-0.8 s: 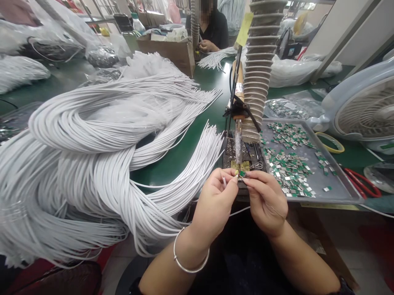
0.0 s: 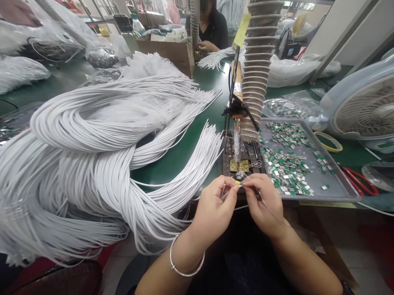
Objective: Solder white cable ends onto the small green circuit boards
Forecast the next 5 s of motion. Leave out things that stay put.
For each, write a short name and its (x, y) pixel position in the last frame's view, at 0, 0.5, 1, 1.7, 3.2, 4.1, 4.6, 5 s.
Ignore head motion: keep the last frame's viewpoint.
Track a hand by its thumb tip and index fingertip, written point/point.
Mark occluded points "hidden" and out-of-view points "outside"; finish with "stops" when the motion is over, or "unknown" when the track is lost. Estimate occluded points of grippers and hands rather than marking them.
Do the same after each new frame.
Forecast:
small green circuit board: (241, 184) (240, 179) (236, 171) (236, 168) (264, 206) hidden hidden hidden
thin solder wire: (267, 205) (269, 193) (261, 188) (261, 188) (298, 180) (272, 199) (269, 203) (268, 206)
white cable: (227, 193) (227, 191) (225, 185) (225, 183) (241, 218) stops
white cable: (222, 192) (221, 186) (220, 181) (220, 178) (231, 190) (234, 188) (235, 186) (234, 181)
left hand: (237, 186)/(239, 192) (237, 184)/(235, 189) (235, 178)/(233, 182) (234, 177)/(234, 179) (237, 190)/(235, 191) (239, 189)/(237, 195) (240, 188)/(235, 193) (239, 182)/(234, 188)
right hand: (249, 187)/(243, 186) (256, 187)/(253, 178) (250, 184)/(243, 181) (250, 182)/(242, 178) (274, 167)/(271, 169) (249, 186)/(242, 186) (253, 190)/(243, 181) (255, 195)/(250, 187)

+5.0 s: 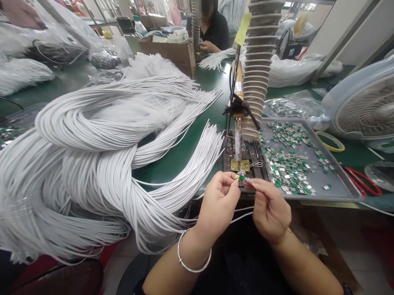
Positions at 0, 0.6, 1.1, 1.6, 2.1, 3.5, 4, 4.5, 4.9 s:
small green circuit board: (242, 177) (241, 173) (242, 171) (241, 171) (240, 176) (239, 175) (239, 169) stops
thin solder wire: (269, 205) (263, 199) (264, 197) (264, 198) (268, 197) (268, 195) (266, 191) stops
white cable: (235, 180) (234, 176) (234, 174) (234, 175) (233, 179) (227, 192) (227, 186) stops
left hand: (241, 181)/(235, 187) (237, 177)/(234, 182) (237, 175)/(235, 181) (238, 177)/(234, 183) (237, 180)/(234, 185) (239, 184)/(236, 188) (238, 178)/(236, 181) stops
right hand: (256, 194)/(251, 186) (250, 186)/(243, 180) (250, 184)/(243, 178) (250, 185)/(243, 179) (255, 187)/(251, 179) (255, 187)/(248, 183) (252, 183)/(245, 179) stops

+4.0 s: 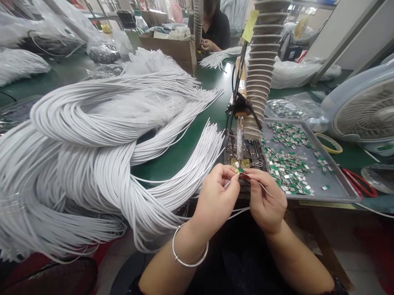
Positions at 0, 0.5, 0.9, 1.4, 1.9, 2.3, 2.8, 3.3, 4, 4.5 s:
small green circuit board: (239, 168) (239, 166) (239, 168) (240, 167) (240, 168) (240, 173) (242, 182) (242, 183) (241, 177) (242, 173)
thin solder wire: (266, 190) (265, 189) (265, 190) (267, 190) (265, 189) (266, 193) (271, 197) (266, 196) (264, 187) (266, 188)
white cable: (227, 184) (226, 183) (226, 184) (227, 183) (227, 184) (228, 188) (227, 193) (229, 191) (233, 182) (234, 176)
left hand: (239, 176)/(236, 180) (237, 174)/(235, 177) (238, 176)/(235, 178) (238, 174)/(236, 177) (238, 175)/(236, 178) (238, 180)/(238, 184) (238, 184)/(241, 188) (239, 188)/(238, 191) (239, 180)/(234, 185) (240, 173)/(234, 178)
right hand: (252, 182)/(246, 178) (252, 180)/(245, 176) (252, 182)/(244, 177) (251, 179)/(244, 175) (251, 180)/(243, 176) (254, 185)/(247, 178) (248, 185)/(244, 184) (247, 185)/(242, 184) (257, 184)/(253, 171) (254, 181)/(248, 177)

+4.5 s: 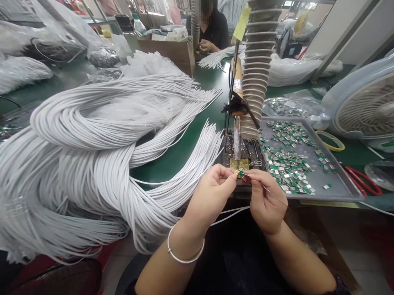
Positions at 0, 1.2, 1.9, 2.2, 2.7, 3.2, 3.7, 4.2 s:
thin solder wire: (265, 188) (268, 193) (281, 213) (281, 226) (280, 223) (283, 210) (288, 210) (292, 216)
white cable: (232, 176) (231, 175) (245, 213) hidden hidden hidden hidden hidden
bunch of white cables: hidden hidden hidden hidden hidden (200, 157) (200, 157) (200, 141)
left hand: (238, 173)/(233, 178) (238, 172)/(232, 177) (243, 220)/(248, 219) (230, 212)/(235, 209) (216, 199)/(221, 199) (202, 185)/(207, 178) (200, 178)/(198, 165) (197, 159)/(192, 151)
right hand: (253, 182)/(247, 178) (250, 181)/(243, 177) (265, 195)/(257, 188) (255, 195)/(249, 190) (260, 187)/(250, 191) (256, 180)/(250, 182) (263, 186)/(258, 184) (264, 187)/(260, 185)

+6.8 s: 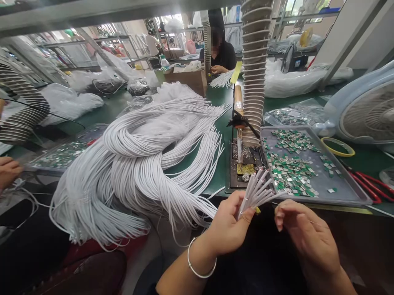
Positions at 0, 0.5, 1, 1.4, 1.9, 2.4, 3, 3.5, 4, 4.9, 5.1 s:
small green circuit board: hidden hidden hidden hidden hidden (264, 185) (244, 182) (243, 182) (244, 183) (244, 176) (245, 174)
thin solder wire: hidden (294, 206) (319, 190) (305, 186) (306, 184) (288, 192) (268, 193) (266, 192) (267, 193) (269, 200) (269, 201)
bunch of white cables: (254, 194) (255, 197) (218, 188) (213, 179) (207, 174) (213, 169) (212, 166) (218, 166) (221, 167) (221, 159) (221, 157)
left hand: (253, 207)/(255, 206) (256, 214)/(259, 213) (230, 205)/(229, 206) (236, 197)/(231, 194) (233, 187)/(233, 194) (234, 185)/(234, 187) (238, 180)/(239, 184) (240, 182)/(240, 184) (240, 184)/(241, 184) (240, 178)/(239, 178) (241, 176)/(239, 177)
right hand: (299, 214)/(283, 211) (267, 199)/(261, 200) (299, 176)/(290, 174) (280, 175)/(278, 174) (286, 174)/(280, 171) (269, 183)/(264, 184) (250, 183)/(244, 183) (250, 183)/(244, 184) (250, 184)/(244, 184) (255, 189)/(246, 183) (255, 187)/(247, 180)

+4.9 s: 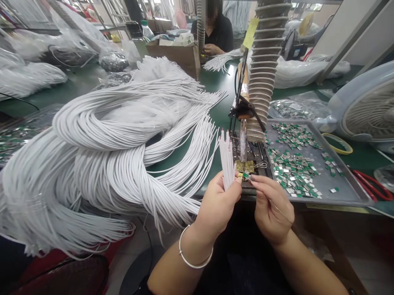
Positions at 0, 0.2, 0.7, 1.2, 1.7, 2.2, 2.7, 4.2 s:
thin solder wire: (277, 206) (277, 208) (277, 207) (276, 207) (274, 205) (273, 205) (274, 206) (273, 188)
right hand: (259, 192)/(250, 186) (259, 189)/(251, 183) (257, 187)/(249, 180) (256, 187)/(248, 179) (256, 187)/(249, 180) (254, 186)/(248, 178) (257, 188)/(249, 181) (250, 179)/(247, 177)

